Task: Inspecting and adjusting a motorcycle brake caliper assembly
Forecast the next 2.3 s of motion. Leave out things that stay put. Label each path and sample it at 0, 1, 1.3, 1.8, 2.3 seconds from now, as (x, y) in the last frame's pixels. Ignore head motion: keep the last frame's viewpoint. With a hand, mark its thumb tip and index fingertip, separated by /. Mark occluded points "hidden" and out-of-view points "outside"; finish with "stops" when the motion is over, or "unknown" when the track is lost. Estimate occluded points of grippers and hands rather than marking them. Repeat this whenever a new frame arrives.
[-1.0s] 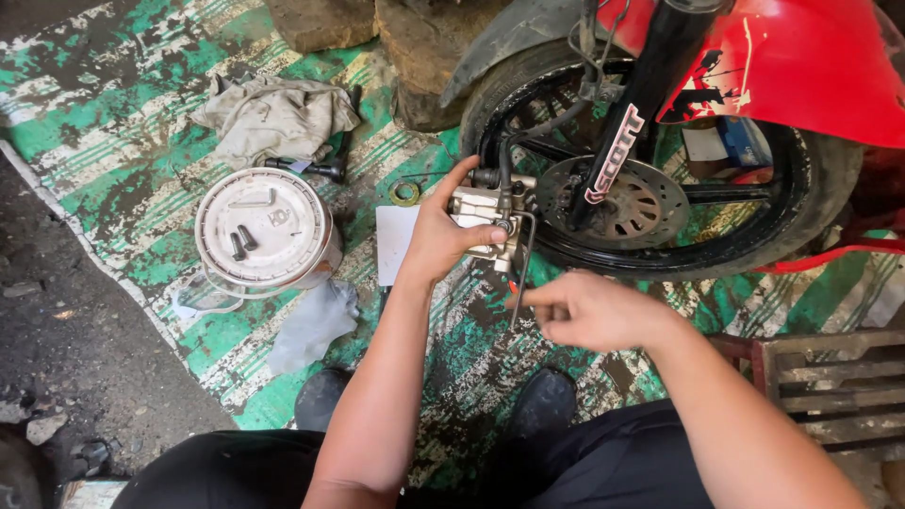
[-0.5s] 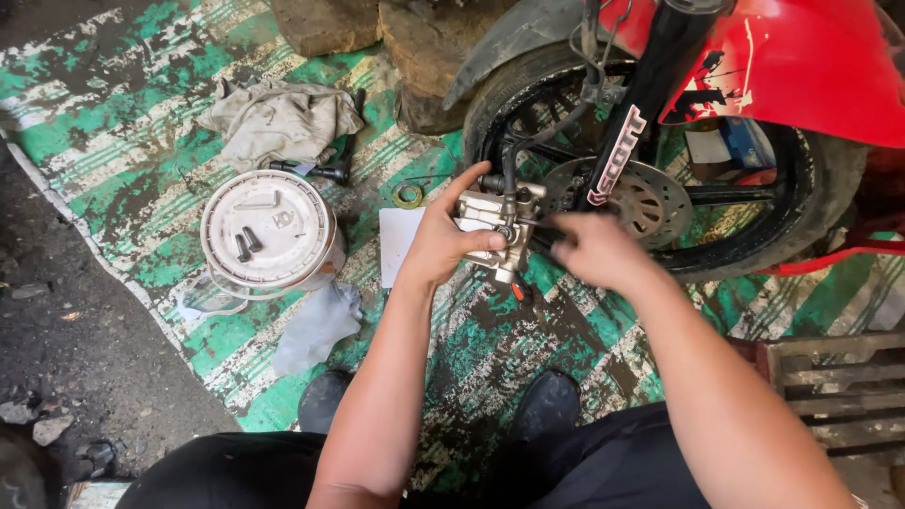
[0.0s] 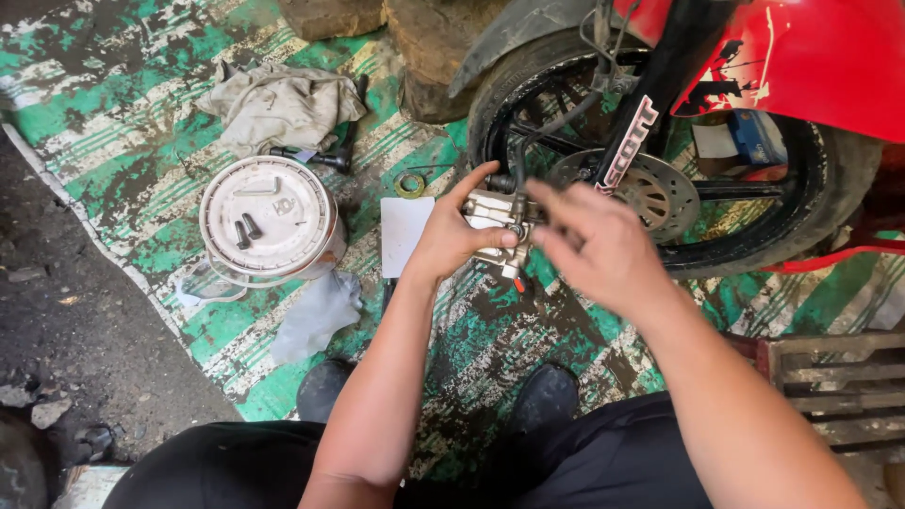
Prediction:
L-shaped hex key: (520, 181) (557, 154) (585, 305) stops
left hand: (523, 246)/(499, 168) (514, 224)/(507, 191) (504, 211)/(516, 196) (501, 201)/(519, 204) (517, 213)/(509, 174)
right hand: (540, 230)/(532, 194) (547, 177)/(538, 177) (602, 287)/(561, 278) (606, 247)/(592, 214) (553, 245)/(554, 239)

